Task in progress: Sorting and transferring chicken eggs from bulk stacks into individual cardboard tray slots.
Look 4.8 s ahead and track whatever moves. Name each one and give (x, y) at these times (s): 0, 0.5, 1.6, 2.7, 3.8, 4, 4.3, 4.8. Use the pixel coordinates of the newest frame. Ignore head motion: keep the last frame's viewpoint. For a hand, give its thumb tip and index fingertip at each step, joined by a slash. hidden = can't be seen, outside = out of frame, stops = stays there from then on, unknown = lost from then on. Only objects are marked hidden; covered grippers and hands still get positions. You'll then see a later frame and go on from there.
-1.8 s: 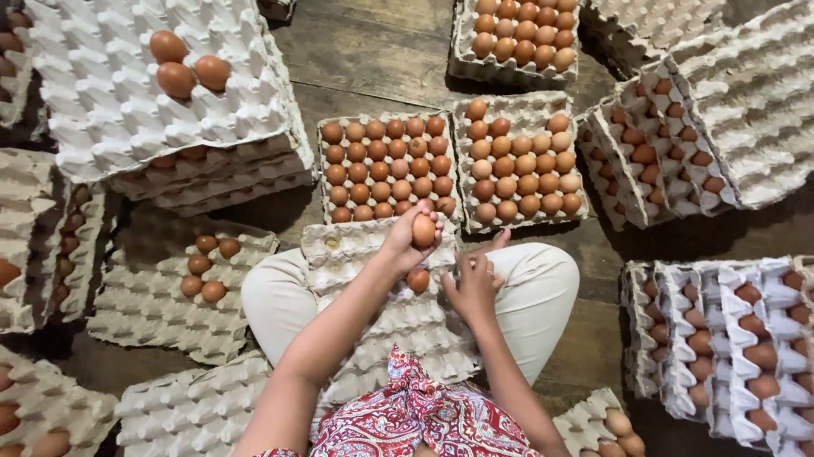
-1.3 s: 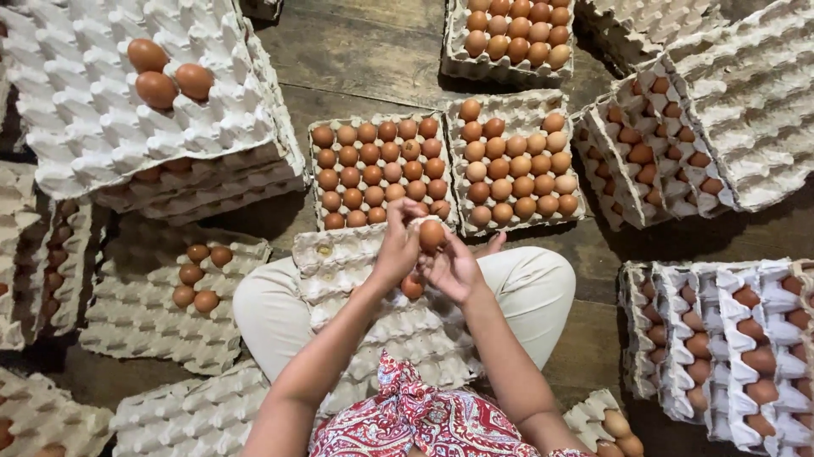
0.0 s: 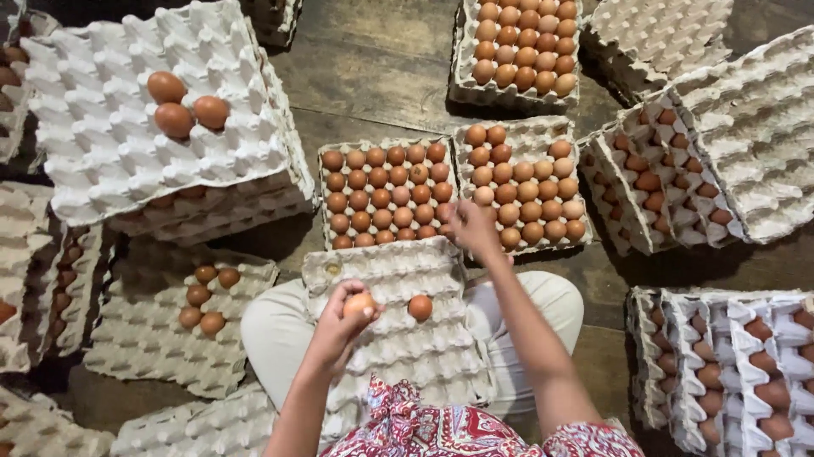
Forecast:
light brown egg: (359, 306) (388, 295) (255, 337) (137, 136) (146, 140) stops
reddish brown egg: (420, 307) (420, 307) (225, 116) (194, 87) (194, 87) (194, 87) hidden hidden
empty cardboard egg tray with a stain: (397, 330) (397, 330) (397, 330) (401, 330) (228, 443) outside stops
left hand: (371, 311)/(363, 288) (370, 288)/(391, 268) (243, 347)/(248, 327) (161, 164)/(105, 140) outside outside outside (333, 323)/(303, 297)
right hand: (452, 219)/(448, 211) (408, 317)/(421, 300) (226, 128)/(236, 102) (460, 282)/(483, 279) (277, 418)/(257, 373) outside/(207, 444) (247, 441)/(222, 416) (448, 285)/(450, 268)

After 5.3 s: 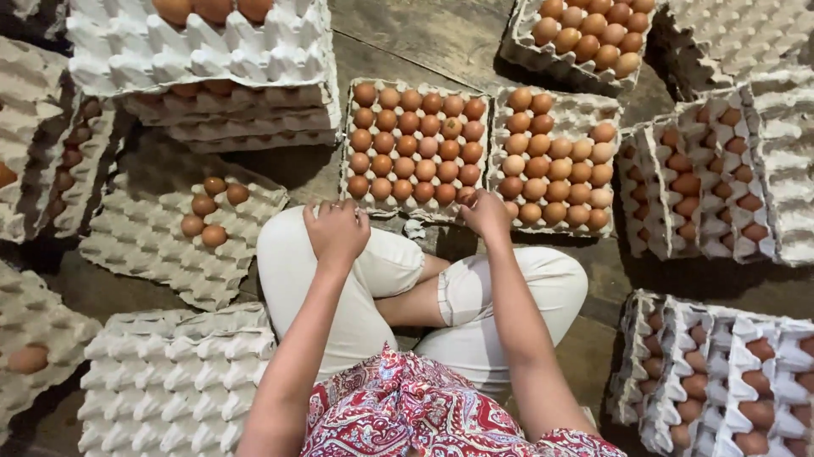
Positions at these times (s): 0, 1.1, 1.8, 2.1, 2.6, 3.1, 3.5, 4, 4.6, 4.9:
brown egg: (467, 196) (469, 191) (419, 235) (406, 218) (408, 218) (408, 218) (402, 230) (425, 224) (466, 215) (468, 223)
left hand: (359, 213)/(353, 212) (374, 242)/(372, 231) (430, 254)/(425, 224) (415, 227)/(413, 203) (397, 207)/(407, 207) (413, 222)/(414, 205) (395, 199)/(402, 218) (414, 213)/(398, 202) (397, 188)/(402, 199) (399, 199)/(402, 203)
right hand: (459, 207)/(471, 201) (450, 193)/(464, 180) (423, 235)/(429, 232) (453, 229)/(457, 210) (403, 254)/(397, 235) (419, 234)/(421, 214) (398, 249)/(409, 214) (435, 211)/(431, 212) (473, 206)/(473, 198) (490, 203)/(474, 208)

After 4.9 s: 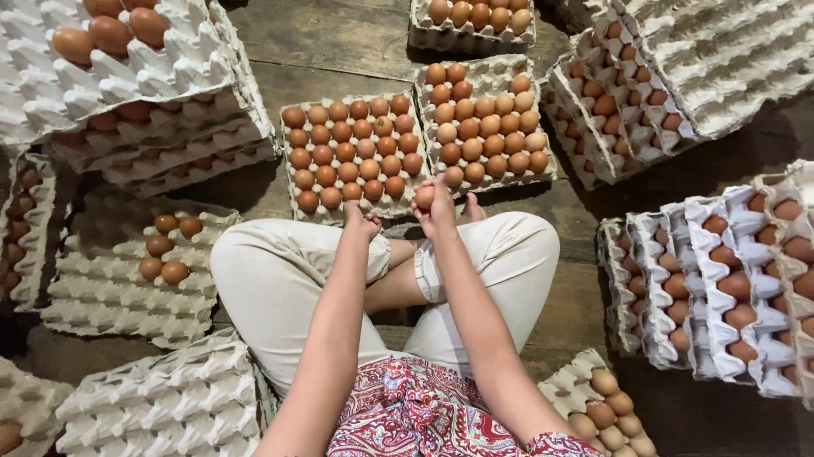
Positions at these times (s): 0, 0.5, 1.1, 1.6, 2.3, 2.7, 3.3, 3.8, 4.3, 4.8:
brown egg: (425, 197) (486, 98) (515, 64) stops
light brown egg: (369, 169) (369, 169) (369, 169) (369, 169) (355, 164) (376, 135) (428, 112) (457, 67) (498, 58) (486, 58)
left hand: (359, 200)/(363, 204) (359, 206)/(365, 213) (354, 218)/(358, 221) (353, 213)/(359, 214) (357, 209)/(361, 211) (359, 203)/(363, 202) (357, 207)/(362, 207) (356, 210)/(360, 211) (355, 212)/(356, 212) (351, 215)/(354, 218)
right hand: (439, 171)/(426, 180) (489, 83)/(500, 86) (506, 68)/(518, 59) (399, 104)/(404, 96) (351, 176)/(354, 155) (379, 142)/(370, 120) (433, 95)/(428, 94) (459, 73)/(469, 54) (489, 66)/(505, 50) (477, 62)/(490, 51)

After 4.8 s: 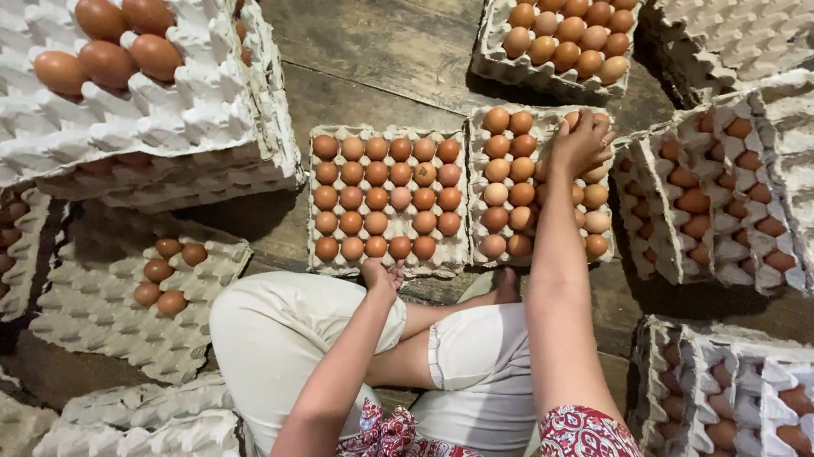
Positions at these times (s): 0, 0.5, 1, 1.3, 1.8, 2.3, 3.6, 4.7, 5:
reddish brown egg: (376, 173) (376, 173) (378, 170) (388, 192) (455, 218) (541, 188) (514, 205) (620, 182) (650, 176)
brown egg: (449, 198) (449, 198) (449, 198) (449, 198) (449, 198) (449, 198) (499, 172) (583, 144) (584, 146)
left hand: (382, 260)/(384, 261) (384, 261)/(387, 264) (387, 254)/(394, 257) (385, 249)/(394, 246) (388, 253)/(396, 254) (391, 257)/(394, 255) (399, 256)/(400, 256) (395, 256)/(398, 257) (391, 259)/(397, 256)
right hand: (560, 123)/(579, 115) (509, 107)/(529, 108) (368, 185)/(384, 164) (380, 213)/(390, 179) (439, 229)/(444, 226) (557, 187)/(555, 191) (501, 191)/(508, 156) (590, 134)/(603, 136) (687, 148)/(664, 161)

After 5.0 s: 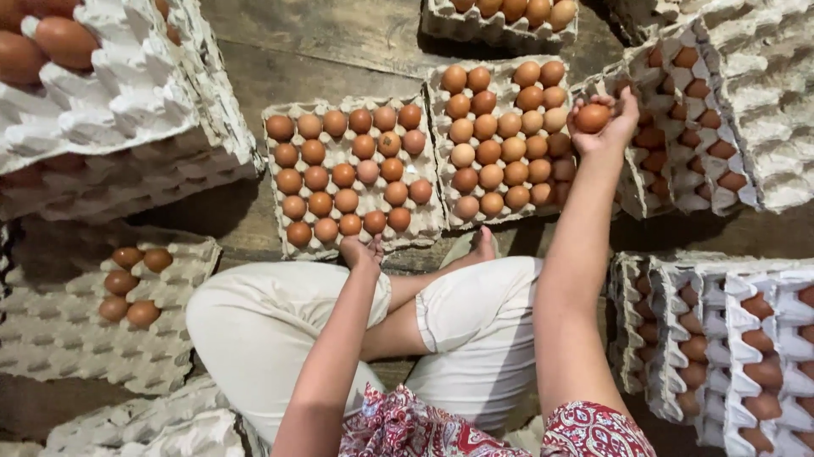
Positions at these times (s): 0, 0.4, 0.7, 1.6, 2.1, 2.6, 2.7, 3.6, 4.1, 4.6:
reddish brown egg: (591, 118) hidden hidden (464, 184) hidden hidden hidden (412, 207) (430, 182) (475, 185)
pinkish brown egg: (420, 190) (420, 190) (421, 187) (445, 148) (510, 92) (502, 97) stops
light brown egg: (396, 193) (396, 193) (396, 193) (396, 193) (396, 193) (396, 193) (396, 193) (387, 174) (407, 152) (498, 74)
right hand: (621, 86)/(602, 102) (428, 179)/(425, 164) (422, 206)/(417, 183) (453, 153)/(454, 133) (503, 102)/(515, 80) (469, 102)/(469, 93) (429, 134)/(435, 128) (389, 194)/(384, 160) (416, 142)/(406, 134) (485, 73)/(510, 59)

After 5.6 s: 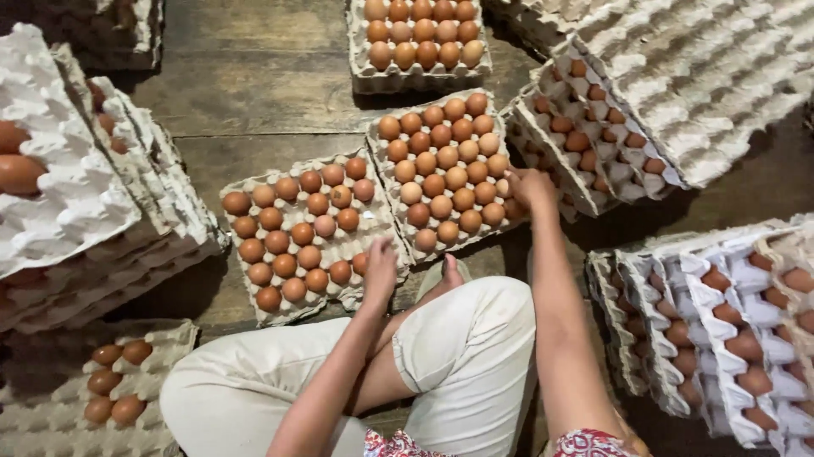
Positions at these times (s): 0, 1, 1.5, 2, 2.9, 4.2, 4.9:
empty cardboard egg tray with a stain: hidden hidden hidden outside outside outside (505, 246)
reddish brown egg: (515, 207) hidden hidden hidden hidden (414, 352) (551, 238)
left hand: (395, 252)/(391, 234) (403, 240)/(390, 215) unknown
right hand: (506, 170)/(507, 167) (507, 175)/(515, 171) (360, 213)/(359, 206) (150, 437)/(148, 431) outside (434, 330)/(400, 321) (551, 203)/(538, 219)

